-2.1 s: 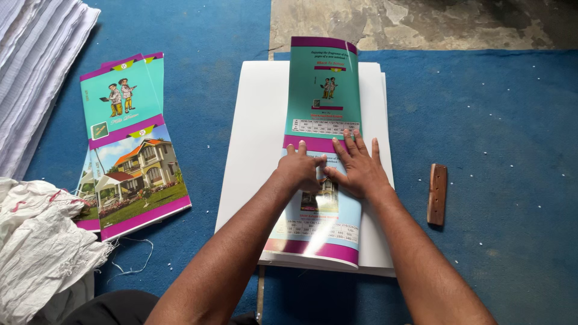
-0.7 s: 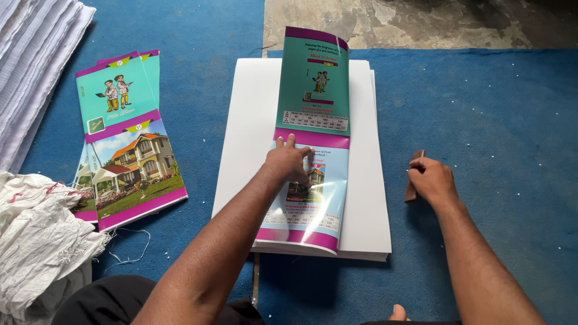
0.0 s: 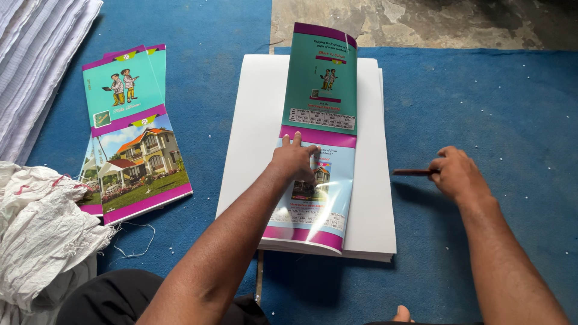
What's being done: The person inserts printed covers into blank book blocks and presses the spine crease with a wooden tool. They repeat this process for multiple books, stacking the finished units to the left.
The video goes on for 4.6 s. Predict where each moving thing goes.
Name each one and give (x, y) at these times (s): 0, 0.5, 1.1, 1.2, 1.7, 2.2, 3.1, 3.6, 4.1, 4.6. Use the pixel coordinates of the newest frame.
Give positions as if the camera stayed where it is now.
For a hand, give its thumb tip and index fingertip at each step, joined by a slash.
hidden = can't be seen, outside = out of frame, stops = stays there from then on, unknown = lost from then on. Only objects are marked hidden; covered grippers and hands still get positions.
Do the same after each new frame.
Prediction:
wooden creasing tool: (419, 172) (359, 158) (346, 145) (347, 136) (348, 96) (354, 68) (349, 83) (346, 123) (346, 136) (340, 179)
left hand: (314, 188)/(318, 148) (313, 188)/(319, 147) (315, 186)/(321, 146) (315, 186)/(320, 146) (315, 184)/(320, 144) (314, 181)/(319, 141) (312, 181)/(317, 142) (314, 184)/(317, 144) (315, 178)/(316, 137) (312, 176)/(315, 135)
right hand: (428, 176)/(427, 170) (372, 167)/(358, 147) (359, 158)/(350, 141) (359, 149)/(350, 132) (359, 112)/(356, 95) (359, 87)/(365, 68) (352, 100)/(356, 84) (352, 135)/(351, 118) (353, 148)/(351, 129) (349, 186)/(342, 172)

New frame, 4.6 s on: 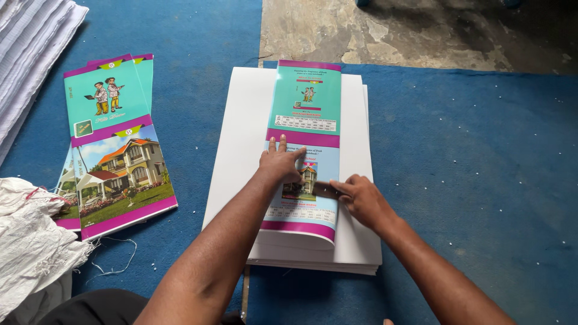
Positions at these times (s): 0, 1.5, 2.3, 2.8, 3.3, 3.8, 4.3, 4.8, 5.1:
wooden creasing tool: (331, 190) (425, 228) (428, 278) stops
printed notebook cover: (303, 144) (303, 150) (293, 151) (272, 139) (222, 127) (165, 125) (138, 136) (136, 141) (131, 140)
left hand: (303, 186)/(306, 147) (334, 209)/(309, 165) (315, 198)/(298, 189) (267, 166)/(266, 165) (181, 136)/(179, 145) (112, 151)/(115, 143) (78, 162)/(78, 152) (117, 168)/(101, 160) (202, 182)/(194, 176)
right hand: (339, 197)/(332, 183) (403, 202)/(413, 189) (368, 204)/(382, 191) (368, 205)/(384, 190) (368, 207)/(384, 192) (370, 206)/(387, 191) stops

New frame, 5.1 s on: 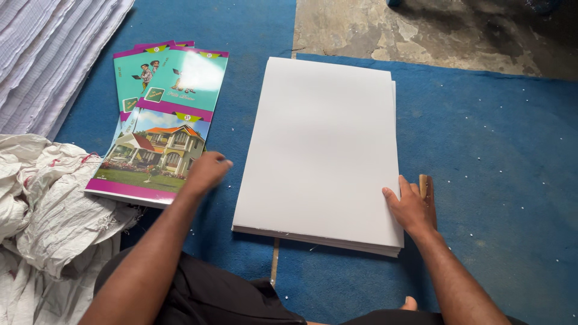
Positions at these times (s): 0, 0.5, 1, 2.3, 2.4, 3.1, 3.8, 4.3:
printed notebook cover: (323, 146) (323, 146) (325, 149) (333, 146) (334, 147) (359, 146) (366, 144) (350, 129)
left hand: (230, 163)/(222, 158) (252, 189)/(240, 175) (252, 188)/(238, 172) (266, 173)/(254, 177) (269, 170)/(254, 172) (299, 173)/(286, 175) (307, 165)/(308, 164) (313, 143)/(312, 154)
right hand: (386, 191)/(402, 178) (381, 191)/(397, 183) (377, 187)/(397, 185) (394, 185)/(406, 170) (399, 184)/(408, 169) (407, 161)/(424, 145) (357, 164)/(366, 139) (319, 168)/(327, 144)

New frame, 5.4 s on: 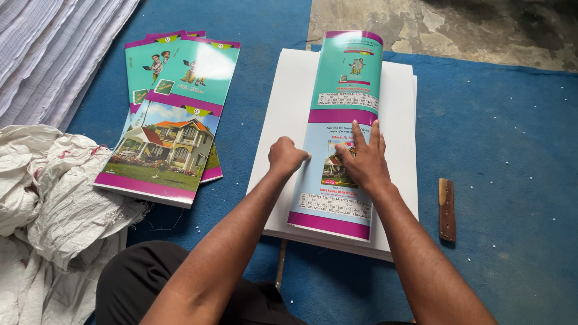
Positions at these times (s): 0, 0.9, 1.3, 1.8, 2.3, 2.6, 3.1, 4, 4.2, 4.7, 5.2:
wooden creasing tool: (447, 209) (447, 209) (447, 209) (447, 209) (447, 209) (447, 209) (447, 209) (446, 203) (445, 192) (378, 163) (371, 150)
left hand: (309, 156)/(294, 150) (296, 155)/(294, 151) (295, 154)/(293, 149) (312, 159)/(314, 153) (319, 173)/(331, 141) (318, 171)/(332, 146) (324, 181)/(330, 148) stops
right hand: (337, 147)/(355, 123) (333, 152)/(350, 126) (335, 152)/(351, 128) (333, 153)/(349, 130) (332, 156)/(348, 132) (331, 156)/(345, 134) (330, 156)/(345, 135) (433, 203)/(464, 195) (433, 202)/(449, 197) (385, 172)/(375, 159) (386, 167)/(375, 146)

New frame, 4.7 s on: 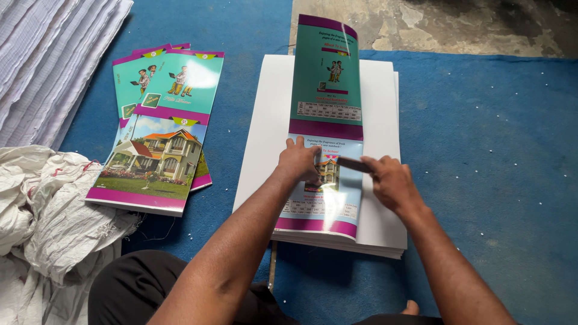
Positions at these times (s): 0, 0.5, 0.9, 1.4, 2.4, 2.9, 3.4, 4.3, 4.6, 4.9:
wooden creasing tool: (359, 166) (355, 153) (360, 125) (362, 96) (360, 64) (354, 84) (352, 108) (350, 165) (349, 191) (351, 213)
right hand: (372, 172)/(363, 160) (374, 167)/(363, 147) (375, 138)/(371, 119) (371, 112)/(376, 93) (367, 81)/(374, 61) (363, 98)/(367, 81) (361, 121)/(363, 104) (364, 176)/(353, 158) (363, 197)/(347, 184) (368, 213)/(347, 204)

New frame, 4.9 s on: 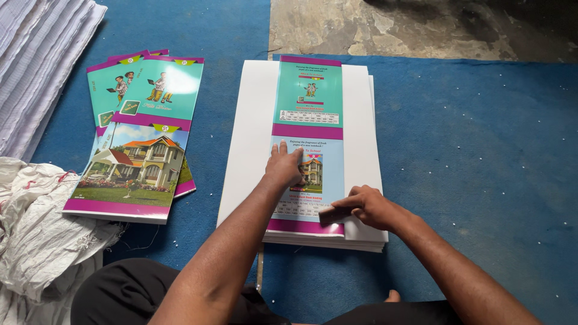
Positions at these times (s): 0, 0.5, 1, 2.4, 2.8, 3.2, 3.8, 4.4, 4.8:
wooden creasing tool: (337, 214) (341, 224) (397, 200) (423, 206) stops
printed notebook cover: (307, 138) (308, 137) (309, 137) (287, 127) (257, 120) (219, 117) (164, 127) (170, 136) (170, 136)
left hand: (303, 185)/(302, 146) (305, 179)/(307, 172) (350, 202)/(316, 159) (281, 161)/(281, 154) (231, 143)/(235, 131) (175, 142)/(181, 128) (122, 166)/(122, 141) (166, 172)/(166, 153) (246, 189)/(231, 174)
right hand: (353, 214)/(333, 206) (357, 220)/(337, 216) (395, 204)/(392, 190) (372, 191)/(382, 184) (373, 192)/(384, 185) (374, 192)/(386, 184) (375, 189)/(386, 181) (377, 189)/(383, 181) (373, 186)/(389, 179)

